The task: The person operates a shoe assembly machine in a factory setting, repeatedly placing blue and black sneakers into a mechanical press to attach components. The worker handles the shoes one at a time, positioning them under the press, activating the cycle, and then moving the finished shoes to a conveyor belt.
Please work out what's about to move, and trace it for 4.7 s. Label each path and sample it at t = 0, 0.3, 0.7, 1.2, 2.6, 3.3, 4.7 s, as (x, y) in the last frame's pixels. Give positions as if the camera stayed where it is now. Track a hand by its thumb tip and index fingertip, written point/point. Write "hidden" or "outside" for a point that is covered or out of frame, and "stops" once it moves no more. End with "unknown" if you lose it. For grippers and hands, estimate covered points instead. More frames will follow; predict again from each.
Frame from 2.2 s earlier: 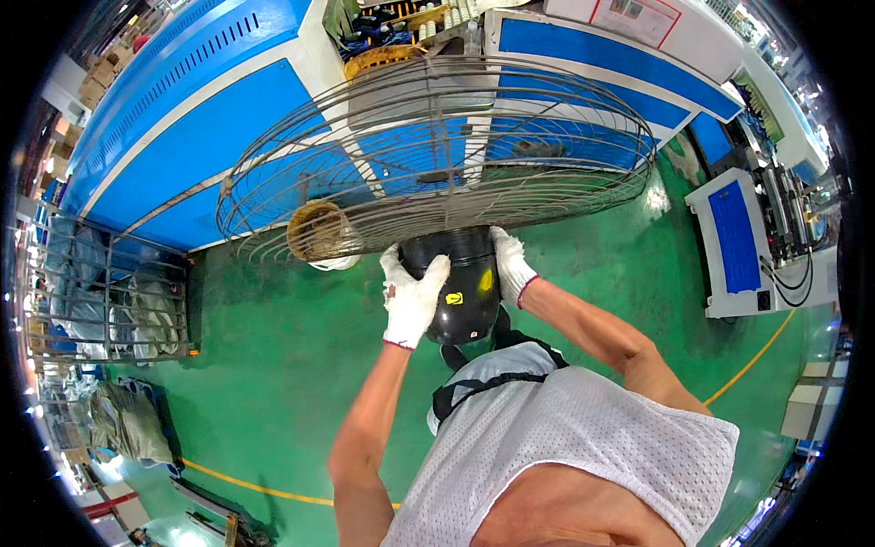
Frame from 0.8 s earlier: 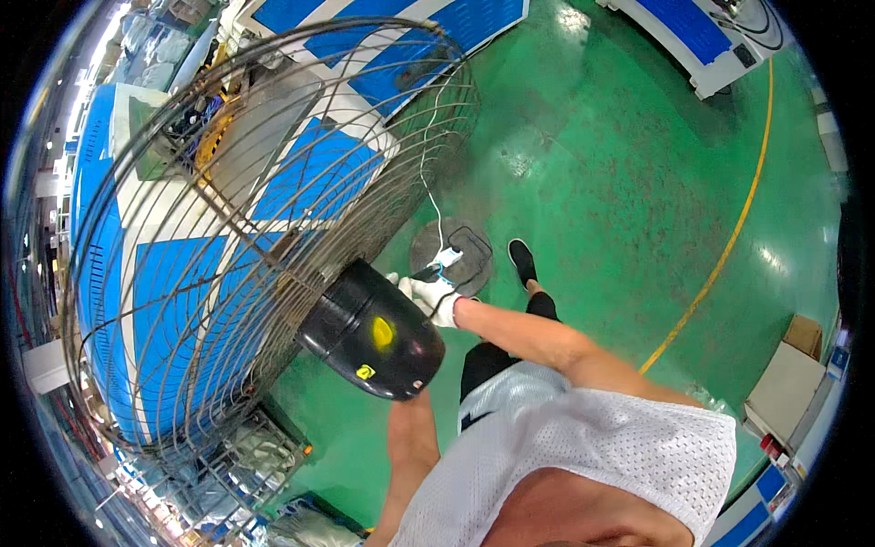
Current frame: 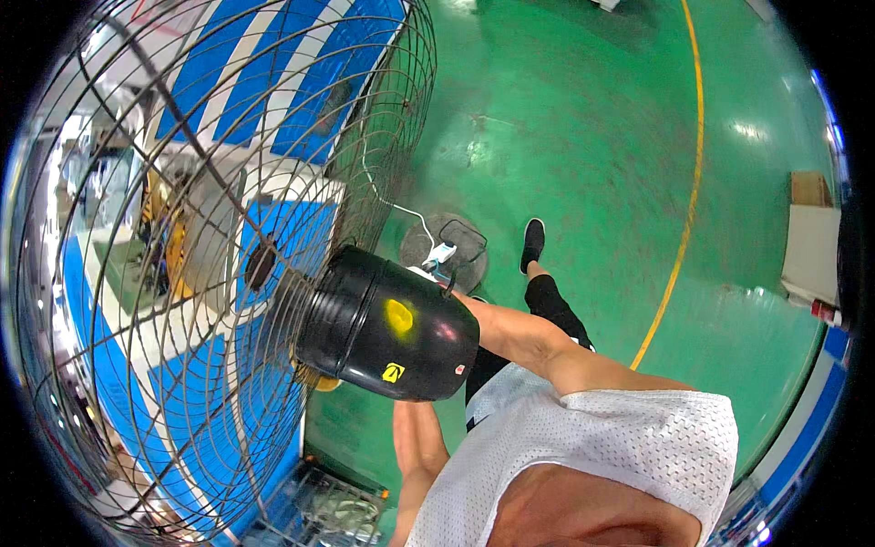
black pedestal fan with wire cage: (335, 301) (343, 269) (375, 251) (413, 239) (392, 216) (397, 230) (397, 230)
left hand: (396, 314)/(368, 302) (383, 299)/(361, 282) (386, 259)/(371, 236) (381, 268)/(381, 244) (399, 260)/(396, 241) (469, 340)/(451, 333) (516, 131)/(517, 141)
right hand: (398, 275)/(386, 280) (400, 263)/(386, 266) (415, 257)/(401, 256) (441, 245)/(425, 242) (493, 309)/(486, 311) (657, 308)/(649, 313) (619, 30)/(619, 33)

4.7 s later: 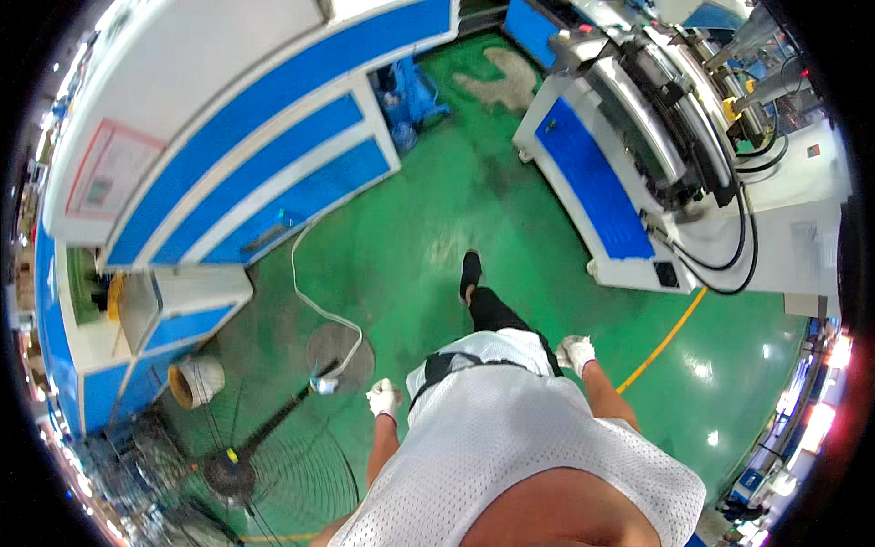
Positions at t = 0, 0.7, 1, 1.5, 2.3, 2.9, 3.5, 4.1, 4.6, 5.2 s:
blue and black sneaker: hidden outside outside outside outside outside outside outside outside (614, 8)
left hand: (386, 380)/(387, 381) (525, 95)/(519, 93) (557, 55)/(546, 56) (481, 36)/(475, 40) outside outside outside/(583, 6) outside outside (603, 1)/(611, 4)
right hand: (561, 342)/(560, 345) (557, 210)/(554, 208) (546, 237)/(547, 235) (529, 187)/(524, 195) (482, 77)/(476, 91) (483, 56)/(474, 63) (494, 15)/(485, 16) (544, 49)/(541, 58) (583, 28)/(580, 39) (613, 7)/(613, 18)

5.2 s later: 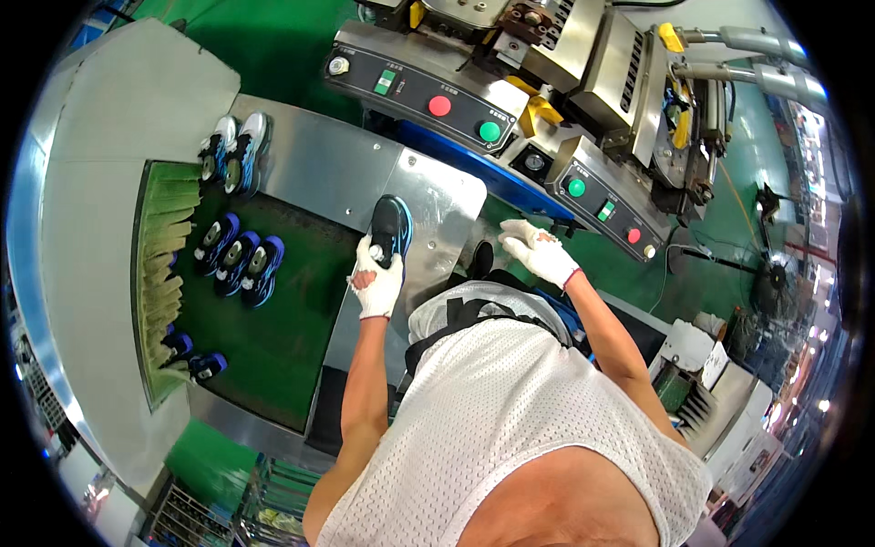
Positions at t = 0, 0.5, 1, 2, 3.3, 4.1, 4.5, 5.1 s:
blue and black sneaker: (390, 230) (394, 249) (394, 249) (394, 249) (394, 249) (394, 249) (394, 249) (434, 242)
blue and black sneaker: (262, 269) (262, 269) (272, 267) (638, 150) outside outside stops
blue and black sneaker: outside outside outside outside (342, 299) (356, 278) (372, 256) (380, 239)
left hand: (396, 256)/(370, 238) (341, 266)/(309, 266) (259, 270)/(251, 272) outside (346, 309)/(316, 310) (384, 296)/(356, 293) (389, 288)/(363, 277) (385, 264)/(345, 247)
right hand: (510, 243)/(508, 230) (556, 276)/(555, 267) (542, 271)/(544, 261) (658, 185)/(650, 172) outside (470, 27)/outside (443, 197)/(455, 151) (428, 258)/(447, 235)

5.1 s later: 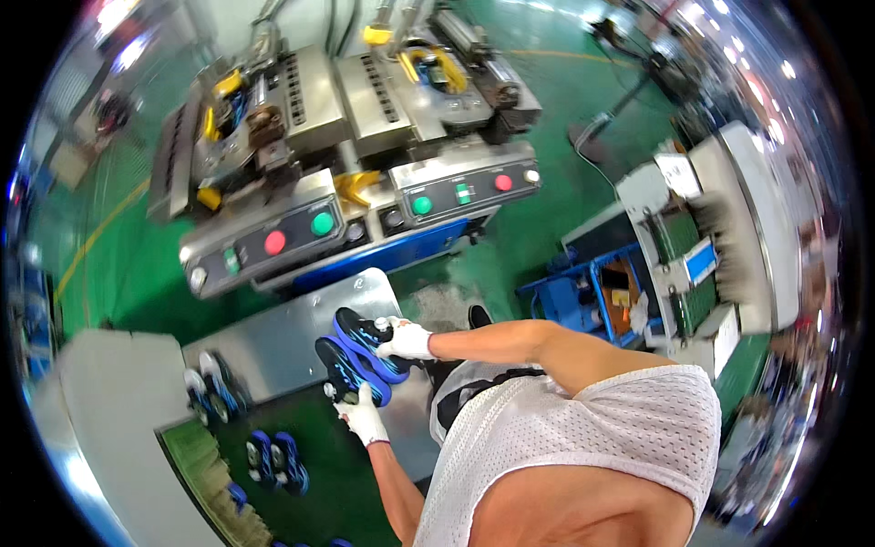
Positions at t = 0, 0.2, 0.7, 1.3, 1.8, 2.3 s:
blue and black sneaker: (370, 341) (443, 300) (691, 277) (722, 255) hidden hidden
blue and black sneaker: (351, 372) (391, 320) (647, 234) (685, 215) hidden hidden
left hand: (366, 385)/(333, 398) (413, 339)/(374, 341) (641, 250)/(629, 223) (675, 236)/(670, 218) (341, 389)/(337, 396) (358, 540)/outside
right hand: (379, 354)/(381, 327) (455, 309)/(457, 289) (679, 289)/(685, 295) (715, 256)/(728, 259) (501, 277)/(488, 261) (466, 281)/(462, 262)

